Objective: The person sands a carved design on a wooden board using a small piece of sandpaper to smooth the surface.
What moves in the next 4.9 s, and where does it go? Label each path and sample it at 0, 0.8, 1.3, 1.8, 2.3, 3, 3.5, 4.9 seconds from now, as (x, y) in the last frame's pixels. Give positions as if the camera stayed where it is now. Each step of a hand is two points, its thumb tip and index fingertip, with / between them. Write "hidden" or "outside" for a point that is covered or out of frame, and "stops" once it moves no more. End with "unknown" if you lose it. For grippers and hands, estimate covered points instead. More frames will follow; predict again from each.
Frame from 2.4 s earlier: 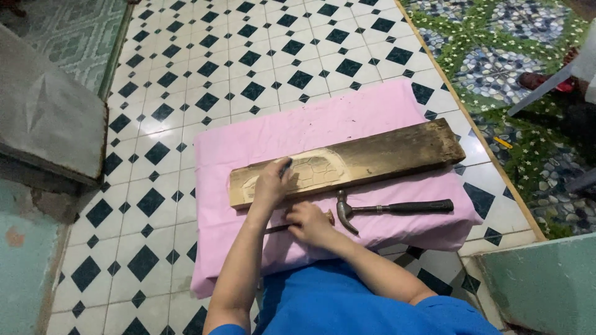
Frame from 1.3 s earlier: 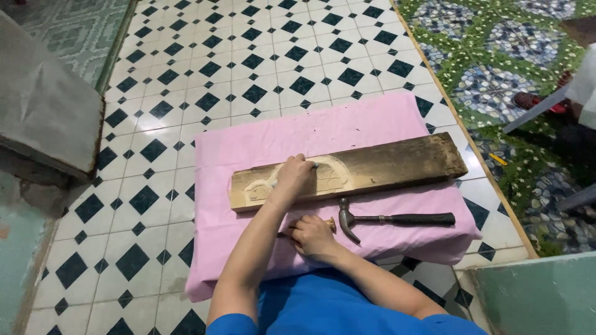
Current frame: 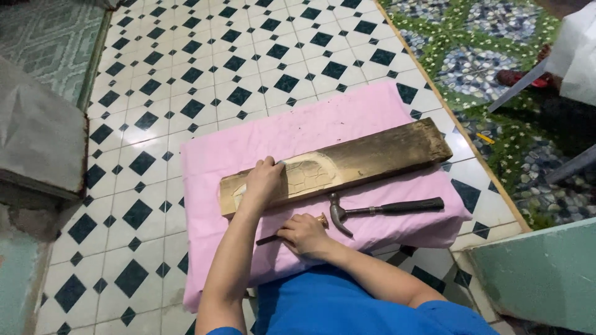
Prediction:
small folded piece of blue-gray sandpaper: (277, 164) (268, 168) (291, 169) (272, 174) (300, 175) (301, 178) (327, 182) (290, 186)
left hand: (276, 172)/(281, 169) (264, 176)/(266, 174) (305, 165)/(305, 166) (286, 166)/(284, 168) (320, 175)/(320, 175) (325, 176)/(323, 177) (325, 188)/(325, 188) (286, 194)/(290, 192)
right hand: (283, 241)/(279, 234) (282, 238)/(281, 234) (281, 241)/(288, 240) (281, 240)/(288, 240) (283, 241)/(290, 239) (283, 241)/(294, 239) (284, 242)/(299, 237) (286, 247)/(290, 239)

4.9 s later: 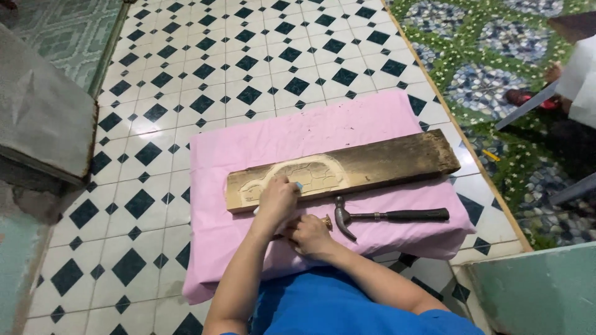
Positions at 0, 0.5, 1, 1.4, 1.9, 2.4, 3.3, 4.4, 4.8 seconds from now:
small folded piece of blue-gray sandpaper: (297, 186) (308, 183) (296, 186) (279, 186) (289, 187) (287, 184) (278, 178) (304, 171) (297, 175)
left hand: (293, 194)/(297, 193) (308, 190)/(308, 191) (295, 193)/(295, 193) (278, 195)/(278, 193) (288, 194)/(290, 193) (286, 192)/(287, 193) (273, 187)/(275, 185) (301, 175)/(305, 175) (292, 182)/(299, 177)

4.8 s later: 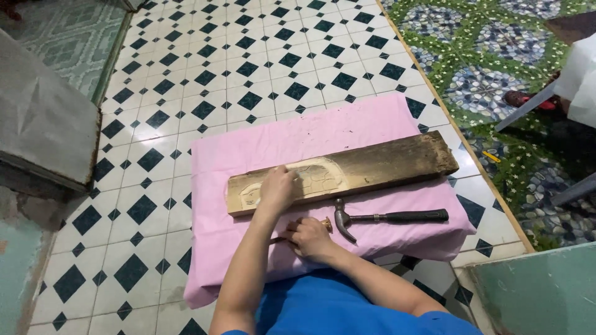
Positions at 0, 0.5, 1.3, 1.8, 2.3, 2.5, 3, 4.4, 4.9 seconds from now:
small folded piece of blue-gray sandpaper: (295, 177) (292, 193) (280, 195) (297, 194) (309, 187) (306, 186) (307, 179) (315, 175) (314, 171)
left hand: (291, 184)/(297, 179) (290, 198)/(291, 200) (281, 201)/(281, 202) (293, 200)/(296, 201) (307, 194)/(309, 193) (302, 193)/(305, 192) (305, 183)/(306, 184) (312, 181)/(312, 182) (314, 181)/(312, 181)

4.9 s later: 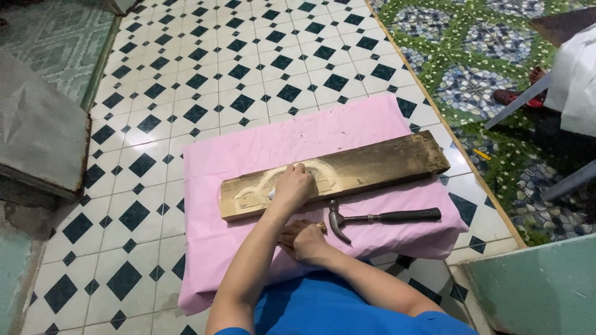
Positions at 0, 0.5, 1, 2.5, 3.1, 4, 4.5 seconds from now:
small folded piece of blue-gray sandpaper: (308, 173) (314, 172) (311, 172) (317, 182) (318, 180) (304, 182) (297, 176)
left hand: (308, 183)/(307, 183) (313, 179)/(311, 178) (310, 179)/(307, 177) (313, 186)/(316, 186) (311, 185)/(313, 184) (304, 187)/(301, 187) (294, 181)/(296, 182)

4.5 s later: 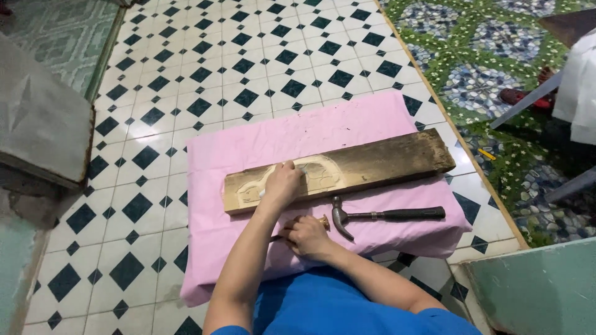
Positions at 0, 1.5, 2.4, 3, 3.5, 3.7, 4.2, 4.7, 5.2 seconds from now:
small folded piece of blue-gray sandpaper: (299, 171) (282, 179) (277, 187) (272, 186) (275, 182) (283, 186) stops
left hand: (296, 177)/(298, 177) (280, 183)/(282, 185) (276, 194)/(277, 193) (274, 193)/(274, 192) (275, 189)/(274, 188) (281, 193)/(281, 194) stops

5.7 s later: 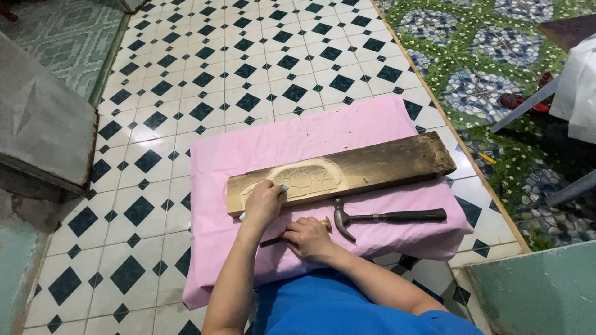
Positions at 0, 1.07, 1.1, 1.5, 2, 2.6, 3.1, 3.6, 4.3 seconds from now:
small folded piece of blue-gray sandpaper: (284, 188) (284, 188) (284, 188) (284, 187) (283, 187) (283, 187) (283, 188) (287, 185) (285, 176)
left hand: (281, 198)/(282, 193) (280, 196)/(282, 193) (280, 196)/(282, 193) (280, 196)/(283, 193) (280, 195)/(282, 193) (280, 196)/(282, 192) (283, 196)/(283, 194) (284, 190)/(287, 190) (285, 182)/(288, 183)

